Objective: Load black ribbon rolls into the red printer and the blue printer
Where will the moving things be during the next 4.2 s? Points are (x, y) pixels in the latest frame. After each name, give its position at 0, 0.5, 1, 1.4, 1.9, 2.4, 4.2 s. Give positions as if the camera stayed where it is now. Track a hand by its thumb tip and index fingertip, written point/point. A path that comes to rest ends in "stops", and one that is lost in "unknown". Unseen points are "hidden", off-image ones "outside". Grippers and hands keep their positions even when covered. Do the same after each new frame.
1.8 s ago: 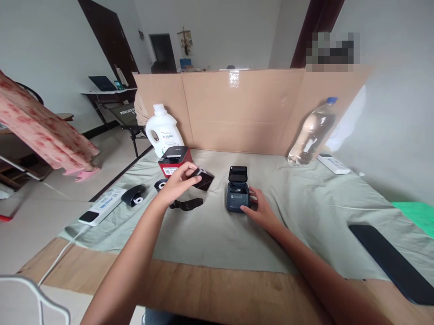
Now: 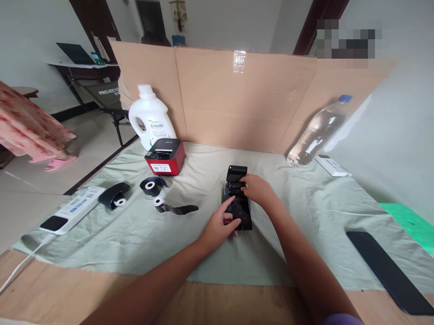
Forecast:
left hand: (241, 219)/(233, 197) (242, 220)/(240, 203) (238, 228)/(247, 227) (237, 230)/(246, 231) (238, 229)/(247, 231) (239, 229)/(247, 229) (233, 193)/(229, 188)
right hand: (244, 188)/(238, 183) (240, 186)/(238, 184) (245, 174)/(239, 173) (244, 193)/(235, 189) (236, 194)/(234, 182) (237, 195)/(234, 182) (241, 195)/(238, 181)

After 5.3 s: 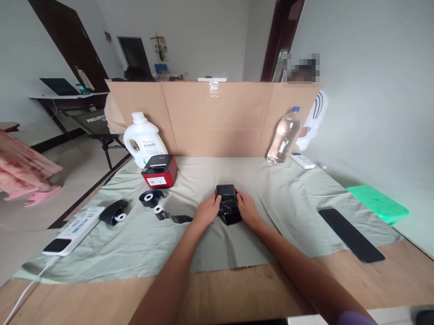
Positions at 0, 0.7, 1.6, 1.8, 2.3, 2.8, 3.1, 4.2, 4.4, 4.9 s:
dark blue portable printer: (228, 201) (270, 169) (280, 173) stops
red printer with black lid: (159, 172) (159, 172) (159, 172) (159, 172) (159, 172) (160, 171) (171, 163) (225, 198) stops
left hand: (220, 195)/(219, 193) (266, 163)/(265, 169) (270, 176)/(267, 174) (242, 179)/(242, 175) (141, 170)/(140, 170) (146, 169)/(149, 168) (156, 161)/(158, 155) (218, 212)/(209, 191) (218, 213)/(209, 192) (218, 212)/(212, 194)
right hand: (238, 194)/(232, 189) (278, 167)/(275, 161) (300, 170)/(293, 171) (304, 168)/(299, 169) (195, 175)/(194, 169) unknown

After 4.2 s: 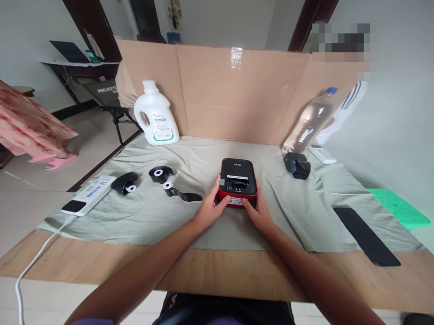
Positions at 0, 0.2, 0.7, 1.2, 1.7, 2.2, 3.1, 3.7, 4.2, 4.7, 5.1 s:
red printer with black lid: (237, 182) (238, 182) (238, 182) (238, 182) (238, 181) (238, 185) (237, 182) (234, 183) (234, 170) (232, 174) (230, 179)
thin crumpled black ribbon roll: hidden hidden hidden hidden hidden hidden hidden (224, 170) (177, 149) (175, 159) (183, 158)
left hand: (228, 195)/(220, 174) (229, 196)/(220, 174) (228, 196)/(224, 177) (229, 196)/(226, 184) (228, 196)/(224, 182) (227, 197)/(223, 183) (226, 197)/(224, 179) (227, 197)/(224, 178) (226, 199)/(225, 189) (224, 201)/(224, 182) (223, 200)/(222, 177)
right hand: (243, 197)/(254, 176) (244, 198)/(255, 177) (244, 198)/(255, 176) (245, 198)/(255, 177) (244, 198)/(255, 176) (244, 197)/(255, 175) (237, 179)/(231, 179) (226, 166)/(224, 161) (184, 152)/(187, 148) (174, 154)/(181, 146) (169, 193)/(169, 189)

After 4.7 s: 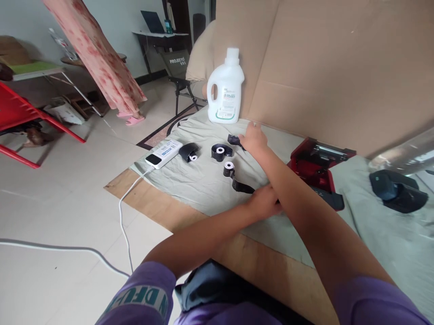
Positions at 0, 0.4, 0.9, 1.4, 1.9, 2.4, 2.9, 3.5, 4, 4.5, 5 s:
red printer with black lid: (315, 177) (317, 183) (315, 189) (352, 188) stops
black ribbon roll with white core: (229, 169) (230, 168) (307, 153) (339, 155) (364, 156) (320, 167) (321, 169) (334, 162) (343, 168) (315, 173) (304, 176)
thin crumpled black ribbon roll: (237, 141) (246, 142) stops
left hand: (291, 203)/(296, 183) (293, 203)/(299, 177) (298, 201)/(295, 188) (327, 147)/(322, 143) (350, 159)/(335, 147) (320, 129)/(335, 155) (331, 140)/(335, 169) (314, 146)/(316, 148) (343, 204)/(344, 184) (328, 211)/(330, 194) (317, 202)/(318, 197)
right hand: (240, 135)/(247, 129) (229, 174)/(229, 170) (318, 156)/(320, 151) (349, 158)/(346, 155) (375, 152)/(366, 146) (318, 171)/(307, 165) (320, 167)/(306, 165) (343, 160)/(334, 156) (345, 168)/(346, 165) (318, 173)/(305, 166) (310, 177)/(296, 174)

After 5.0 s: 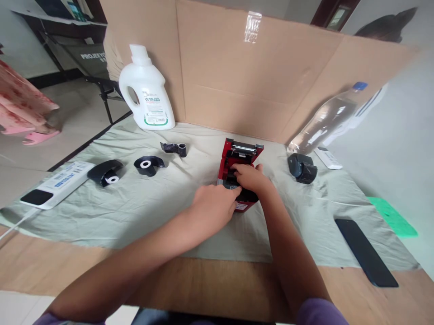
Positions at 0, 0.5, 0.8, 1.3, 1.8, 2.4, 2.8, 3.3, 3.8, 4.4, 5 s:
thin crumpled black ribbon roll: (178, 149) (178, 149) (178, 149) (178, 149) (178, 149) (178, 149) (178, 149) (178, 149) (183, 150) (177, 177) (179, 174)
left hand: (234, 200)/(239, 193) (230, 203)/(239, 191) (230, 206)/(239, 194) (235, 205)/(242, 197) (223, 177)/(224, 162) (222, 178)/(223, 162) (223, 177)/(224, 162) (219, 171)/(222, 160) (186, 154)/(186, 148) (199, 167)/(196, 158) (223, 177)/(224, 169)
right hand: (238, 174)/(229, 173) (267, 145)/(266, 148) (261, 147)/(258, 153) (254, 180)/(256, 163) (259, 179)/(254, 165) (256, 179)/(255, 163) (258, 178)/(254, 164) (255, 180)/(253, 164) stops

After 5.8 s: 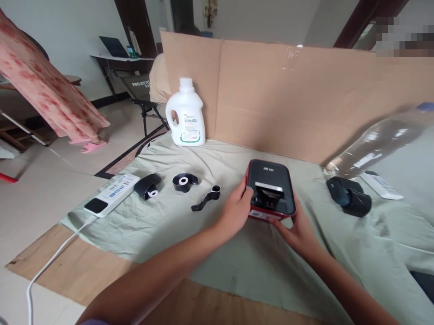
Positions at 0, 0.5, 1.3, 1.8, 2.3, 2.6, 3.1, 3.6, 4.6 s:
dark blue portable printer: (348, 196) (348, 196) (348, 196) (349, 197) (329, 195) (276, 200) (263, 203) (266, 205) (265, 207)
red printer with black lid: (270, 190) (201, 147) (193, 151) stops
left hand: (250, 186)/(251, 173) (189, 140)/(189, 131) (166, 145)/(170, 142) (287, 275)/(291, 249) (289, 280)/(292, 250) (291, 287)/(290, 252) (288, 285)/(288, 256) (250, 195)/(251, 194) (251, 197)/(251, 200)
right hand: (269, 214)/(287, 184) (200, 158)/(211, 135) (253, 189)/(251, 177) (352, 195)/(369, 192) (318, 192)/(346, 184) (272, 200)/(295, 181) (255, 200)/(280, 182) (279, 187)/(270, 187) (279, 188)/(269, 186)

